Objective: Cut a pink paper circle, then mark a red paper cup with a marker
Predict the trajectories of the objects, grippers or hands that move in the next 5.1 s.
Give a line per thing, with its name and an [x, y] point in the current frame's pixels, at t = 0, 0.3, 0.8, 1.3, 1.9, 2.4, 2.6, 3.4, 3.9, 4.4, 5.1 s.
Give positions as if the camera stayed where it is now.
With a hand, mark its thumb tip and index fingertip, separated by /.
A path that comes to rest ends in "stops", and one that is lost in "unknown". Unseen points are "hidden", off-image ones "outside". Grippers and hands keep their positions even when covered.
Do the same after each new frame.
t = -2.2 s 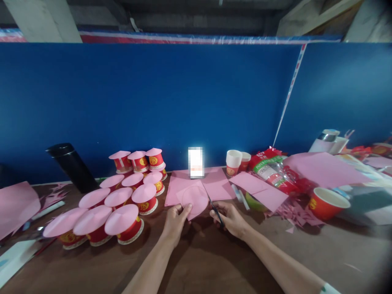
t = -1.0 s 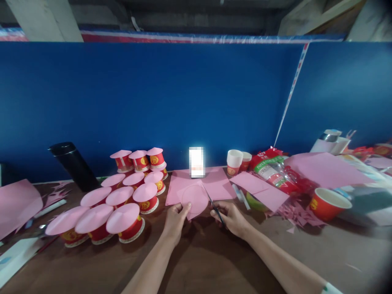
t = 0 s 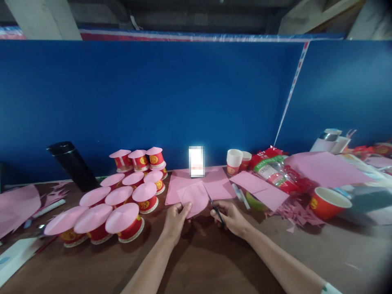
black-handled scissors: [216, 209] [216, 209] [216, 209] [215, 209] [215, 209] [216, 209] [215, 207] [220, 199] [219, 198] [219, 199] [219, 203]
left hand: [191, 203]/[189, 212] [192, 203]/[189, 212] [191, 204]/[190, 212] [191, 204]/[189, 212] [189, 202]/[187, 211] [193, 205]/[189, 214] [191, 204]/[189, 212] [193, 207]/[191, 204] [194, 207]/[191, 206] [192, 208]/[190, 208] [192, 209]/[190, 210]
right hand: [211, 211]/[211, 211] [211, 210]/[211, 212] [211, 211]/[212, 214] [211, 211]/[211, 212] [211, 211]/[211, 211] [212, 210]/[212, 212] [211, 210]/[212, 212] [218, 204]/[220, 196] [219, 204]/[220, 193] [220, 205]/[218, 196] [219, 206]/[217, 195]

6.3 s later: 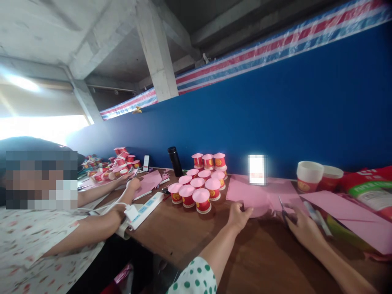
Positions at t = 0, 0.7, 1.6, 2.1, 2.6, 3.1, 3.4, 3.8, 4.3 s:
rounded pink paper piece: [258, 204] [263, 200] [267, 203] [269, 199] [266, 200] stops
black-handled scissors: [284, 210] hidden [290, 206] [292, 204] [289, 206] [287, 207] stops
left hand: [253, 208]/[253, 212] [260, 204]/[257, 202] [265, 204]/[264, 200] [268, 204]/[267, 205] [271, 207]/[271, 210] stops

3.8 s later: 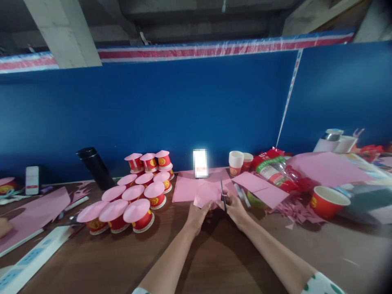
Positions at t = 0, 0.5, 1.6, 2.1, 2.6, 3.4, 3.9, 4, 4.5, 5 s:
left hand: [213, 201]/[211, 201] [213, 201]/[211, 202] [213, 200]/[210, 200] [213, 201]/[210, 201] [213, 201]/[210, 200] [212, 200]/[210, 199] [212, 200]/[210, 199] [212, 200]/[210, 200] [212, 201]/[210, 199] [206, 197]/[203, 194]

